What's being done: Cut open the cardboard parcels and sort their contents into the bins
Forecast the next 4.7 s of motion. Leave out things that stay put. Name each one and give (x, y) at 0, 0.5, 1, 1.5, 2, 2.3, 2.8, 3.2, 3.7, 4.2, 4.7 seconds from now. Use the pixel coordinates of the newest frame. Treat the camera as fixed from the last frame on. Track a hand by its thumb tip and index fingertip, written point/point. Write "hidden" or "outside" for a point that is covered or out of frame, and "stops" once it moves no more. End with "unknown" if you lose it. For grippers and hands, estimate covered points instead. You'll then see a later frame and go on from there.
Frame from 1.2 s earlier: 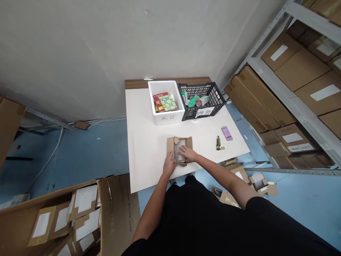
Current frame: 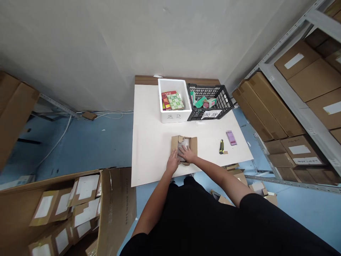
open brown cardboard box: (184, 148) (178, 146) (173, 143) (157, 143) (155, 147) stops
white translucent foam wrap: (184, 147) (182, 148) (180, 149) (185, 136) (188, 142) (187, 142) (183, 139) (180, 141) stops
flat tan product packet: hidden hidden (180, 149) (185, 137) (188, 142) (188, 142) (190, 140) (187, 142) (202, 133) (213, 113) (218, 97)
right hand: (184, 159)/(177, 153) (187, 154)/(181, 151) (191, 152)/(185, 148) (194, 144)/(187, 140) (194, 156)/(192, 145) (192, 157)/(187, 149) (190, 153)/(186, 144) (199, 158)/(192, 149) (210, 138)/(206, 132) (241, 121)/(231, 108) (232, 122)/(230, 108)

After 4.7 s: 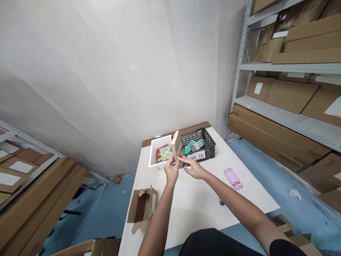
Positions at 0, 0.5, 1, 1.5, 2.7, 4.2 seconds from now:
open brown cardboard box: (143, 206) (143, 206) (143, 206) (143, 206) (143, 206) (169, 217)
white translucent foam wrap: (184, 197) hidden hidden hidden (189, 191) (164, 201)
flat tan product packet: (177, 147) (178, 157) (174, 151) (165, 148) (167, 153) (167, 153)
left hand: (180, 158)/(174, 150) (170, 161)/(166, 154) (170, 156)/(164, 149) (155, 150)/(151, 146) (196, 210)/(198, 198) (157, 238)/(161, 235)
right hand: (184, 168)/(178, 156) (189, 160)/(187, 152) (179, 159)/(176, 149) (168, 148)/(169, 143) unknown

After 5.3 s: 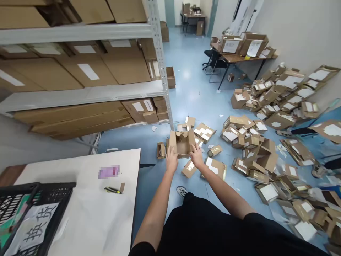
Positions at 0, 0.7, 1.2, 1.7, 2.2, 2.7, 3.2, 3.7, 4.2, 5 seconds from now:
left hand: (177, 157)/(180, 155) (149, 193)/(148, 184) outside outside outside outside outside unknown
right hand: (190, 155)/(188, 155) (158, 173)/(151, 167) (126, 236)/(112, 239) outside outside outside outside outside outside outside

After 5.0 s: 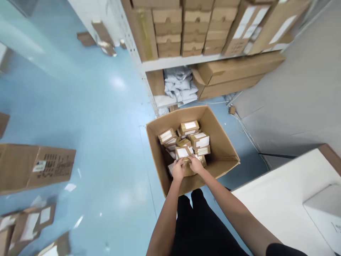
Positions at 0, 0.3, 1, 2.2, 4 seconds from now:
small taped parcel with white label: (185, 159) (208, 155) (300, 244) outside outside
left hand: (182, 166)/(183, 158) (206, 166)/(208, 157) (283, 255)/(289, 251) outside/(328, 254) outside
right hand: (191, 164)/(186, 157) (218, 167)/(212, 155) outside/(287, 246) outside outside

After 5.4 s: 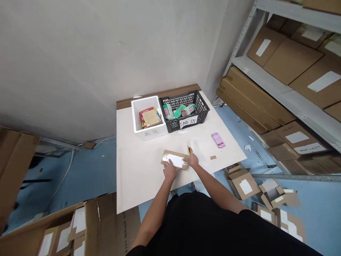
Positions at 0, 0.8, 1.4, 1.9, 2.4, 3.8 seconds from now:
black and yellow utility knife: (190, 151) (190, 155) (190, 157) (195, 159) (179, 145) hidden
left hand: (178, 168)/(169, 159) (177, 165)/(178, 156) (177, 165)/(178, 156) (177, 164)/(176, 156) (166, 174)/(167, 167) (176, 166)/(173, 158)
right hand: (183, 159)/(189, 148) (191, 157)/(189, 152) (192, 160)/(189, 155) (193, 161)/(194, 155) (175, 149)/(182, 142) unknown

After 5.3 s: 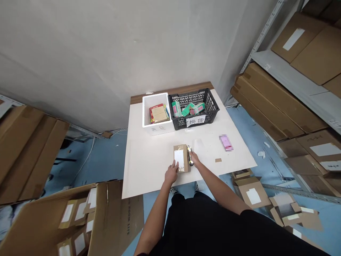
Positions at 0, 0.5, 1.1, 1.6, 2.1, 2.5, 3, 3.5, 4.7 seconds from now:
small taped parcel with white label: (181, 159) (167, 161) (150, 163) (160, 161) (161, 163) (163, 162) (167, 159) (177, 158) (178, 157)
black and yellow utility knife: (190, 155) (178, 162) (160, 166) (167, 160) (159, 154) (168, 162) (188, 169) (197, 156) (191, 159)
left hand: (174, 173)/(177, 163) (160, 175)/(163, 162) (145, 167)/(146, 153) (159, 171)/(155, 155) (163, 172)/(158, 156) (164, 172)/(159, 157) (170, 168)/(160, 157) (180, 164)/(178, 156) (173, 160)/(170, 153)
right hand: (190, 150)/(188, 153) (177, 155)/(176, 159) (158, 160)/(159, 163) (163, 159)/(165, 158) (158, 157)/(159, 154) (167, 169)/(168, 166) (185, 173)/(189, 169) (194, 153)/(195, 153) (184, 160)/(189, 159)

